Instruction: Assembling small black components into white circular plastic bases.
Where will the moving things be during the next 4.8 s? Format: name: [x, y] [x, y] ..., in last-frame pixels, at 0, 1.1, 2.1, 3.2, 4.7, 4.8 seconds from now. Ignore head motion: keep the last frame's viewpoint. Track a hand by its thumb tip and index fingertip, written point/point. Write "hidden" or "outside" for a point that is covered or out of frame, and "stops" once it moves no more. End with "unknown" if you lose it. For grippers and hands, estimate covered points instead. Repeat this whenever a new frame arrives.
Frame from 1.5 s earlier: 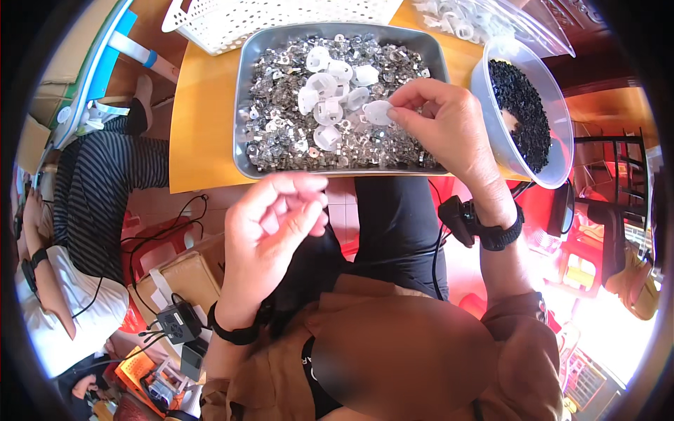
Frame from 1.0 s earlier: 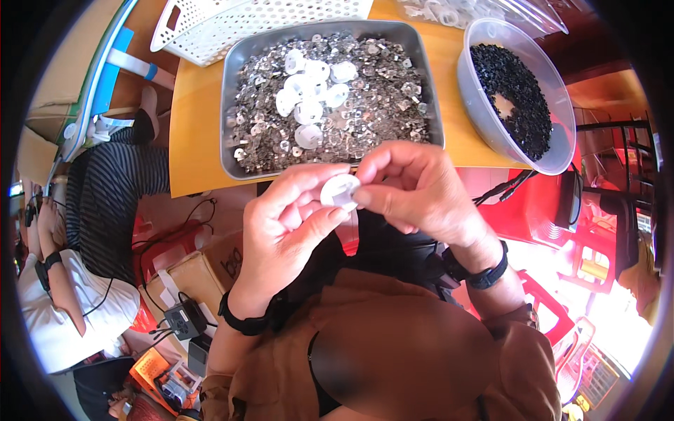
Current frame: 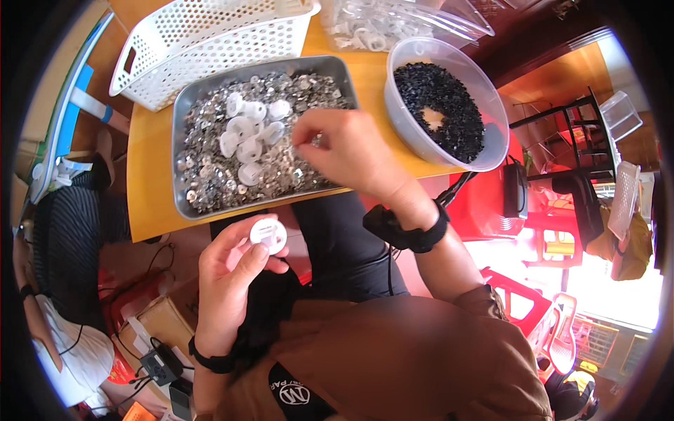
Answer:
white circular plastic base: [268, 236] [281, 246] [333, 241] [262, 268] hidden hidden
empty white perforated basket: [211, 47] [211, 47] [211, 47] [211, 47] [212, 29] [212, 30]
white perforated basket of white plastic parts: hidden [618, 223] [593, 240] outside outside outside
left hand: [268, 243]/[273, 215] [271, 250]/[277, 220] [332, 247]/[332, 218] [256, 274]/[263, 249] [144, 78]/[154, 94] [144, 80]/[153, 93]
right hand: [311, 147]/[307, 142] [587, 212]/[584, 202] [576, 267]/[576, 261] [526, 9]/outside outside outside

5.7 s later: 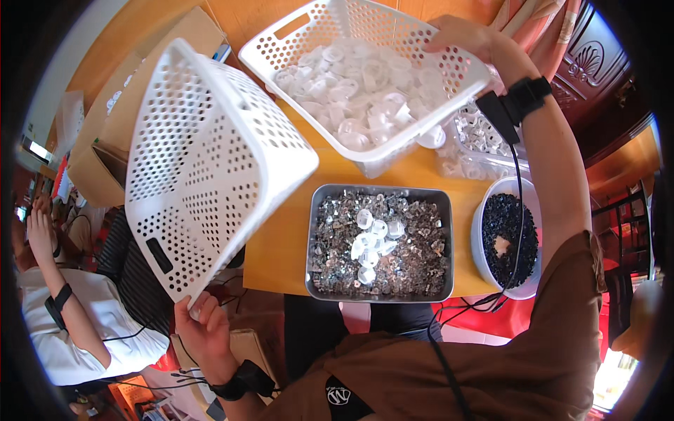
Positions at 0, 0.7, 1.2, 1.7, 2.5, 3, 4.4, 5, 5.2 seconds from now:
white circular plastic base: [195, 314] [196, 313] [234, 334] [325, 311] [373, 329] [396, 336] [353, 318] [372, 307] [379, 314]
empty white perforated basket: [205, 174] [226, 167] [424, 206] hidden [627, 313] hidden hidden hidden hidden
white perforated basket of white plastic parts: [363, 82] [346, 128] [346, 128] [346, 128] [346, 128] [346, 128] hidden hidden hidden
small metal contact piece: hidden hidden hidden hidden hidden hidden hidden [405, 279] [398, 309]
left hand: [184, 296]/[191, 294] [185, 298]/[193, 300] [213, 311]/[229, 293] [321, 305]/[337, 254] [342, 323]/[345, 293] [409, 348]/[404, 313] [347, 330]/[355, 298] [366, 313]/[372, 288] [372, 321]/[382, 296]
right hand: [430, 49]/[418, 46] [373, 77]/[362, 67] [540, 329]/[544, 331] [635, 323]/[635, 329] [614, 257]/[616, 248] [595, 321]/[597, 310] [407, 263]/[407, 260] [412, 282]/[411, 278] [409, 303]/[410, 305]

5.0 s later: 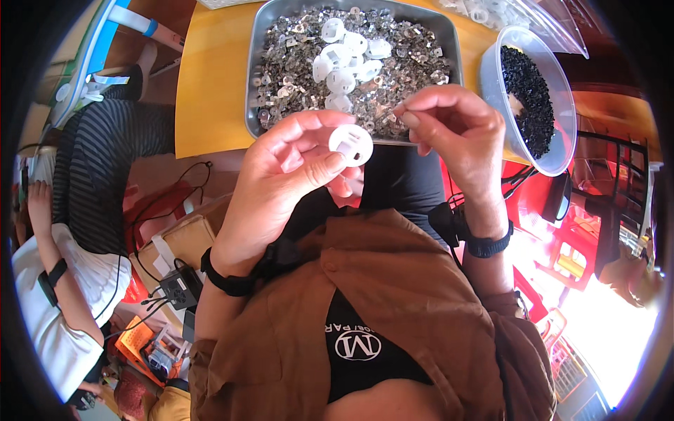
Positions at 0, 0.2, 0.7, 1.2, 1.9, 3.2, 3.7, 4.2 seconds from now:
white circular plastic base: [351, 145] [363, 157] [375, 172] [386, 166] [381, 147] [389, 151] stops
small metal contact piece: [399, 108] [395, 145] [378, 167] [393, 166] hidden [391, 147] [390, 155] [385, 150]
left hand: [341, 153]/[348, 117] [351, 166]/[366, 129] [368, 179]/[377, 146] [384, 181]/[383, 146] [381, 160]/[378, 124] [390, 165]/[379, 126] [387, 166]/[379, 125] [383, 155]/[370, 115]
right hand: [411, 115]/[408, 106] [412, 139]/[416, 137] [400, 160]/[401, 163] [406, 162]/[410, 166] [398, 165]/[393, 149] [409, 148]/[416, 145] [406, 151]/[408, 151] [403, 174]/[405, 156]

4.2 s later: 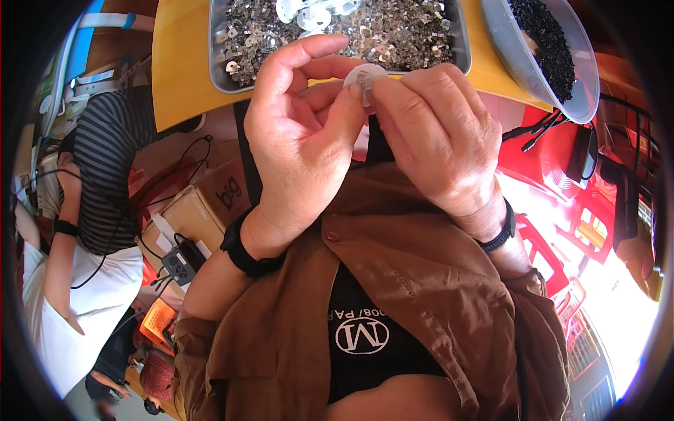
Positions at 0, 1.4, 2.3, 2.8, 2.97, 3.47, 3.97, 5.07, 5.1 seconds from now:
white circular plastic base: [365, 82] [362, 72] [377, 76] [377, 91] [375, 94] [358, 87] [350, 82] [349, 96] [347, 97]
small metal contact piece: [364, 80] [362, 76] [374, 78] [375, 91] [375, 93] hidden hidden hidden hidden
left hand: [362, 86]/[339, 41] [359, 85]/[353, 39] [366, 87]/[368, 49] [373, 103]/[372, 60] [367, 100]/[370, 60] [355, 85]/[354, 62] [349, 79]/[339, 52] [339, 91]/[339, 71] [338, 92]/[337, 73]
right hand: [394, 110]/[390, 85] [380, 79]/[376, 59] [389, 94]/[397, 73] [389, 109]/[403, 87] [383, 111]/[399, 88] [368, 113]/[376, 92] [362, 102]/[373, 65] [368, 115]/[371, 78] [368, 116]/[368, 80]

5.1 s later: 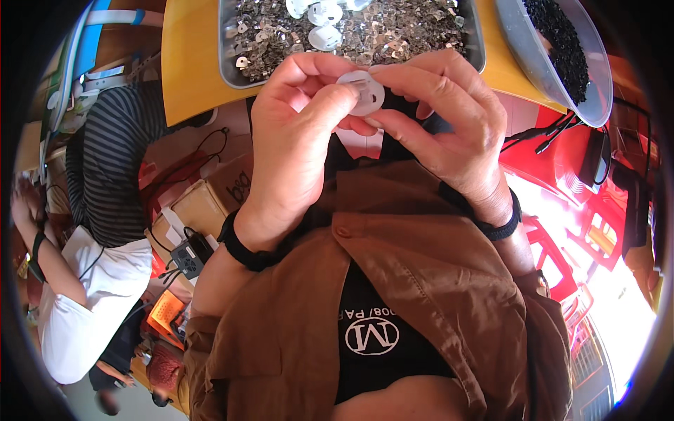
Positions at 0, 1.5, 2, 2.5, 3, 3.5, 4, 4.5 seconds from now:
white circular plastic base: [360, 93] [387, 99] [382, 95] [338, 107] [376, 93] [368, 96] [401, 101] [404, 102]
small metal contact piece: hidden [384, 99] [380, 97] [377, 95] [374, 93] [365, 96] [396, 100] hidden
left hand: [351, 88]/[350, 68] [366, 98]/[383, 63] [385, 96]/[386, 65] [345, 103]/[339, 90] [368, 100]/[370, 68] [358, 102]/[364, 66] [386, 101]/[402, 65] [405, 79]/[418, 83]
right hand: [381, 113]/[382, 75] [379, 134]/[410, 59] [383, 117]/[402, 72] [507, 68]/[513, 49] [557, 52]/[555, 43] [557, 53]/[558, 43] [572, 54]/[571, 37] [431, 98]/[451, 51]

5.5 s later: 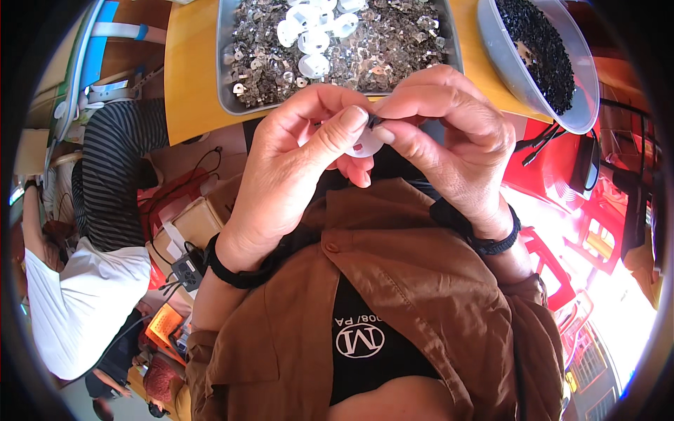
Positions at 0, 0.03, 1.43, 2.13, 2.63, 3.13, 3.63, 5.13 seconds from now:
white circular plastic base: [363, 137] [363, 137] [340, 124] [341, 124] [353, 116] [359, 125] [363, 125] [381, 127]
left hand: [357, 109]/[373, 112] [359, 110]/[374, 113] [368, 132]/[363, 108] [363, 138]/[368, 131] [358, 135]/[344, 91] [366, 144]/[349, 108] [363, 135]/[353, 106] [364, 129]/[358, 108]
right hand: [384, 124]/[384, 107] [386, 124]/[386, 109] [387, 124]/[382, 113] [381, 119]/[371, 124] [390, 114]/[386, 105] [389, 113]/[387, 104] [394, 116]/[390, 109] [401, 137]/[399, 116]

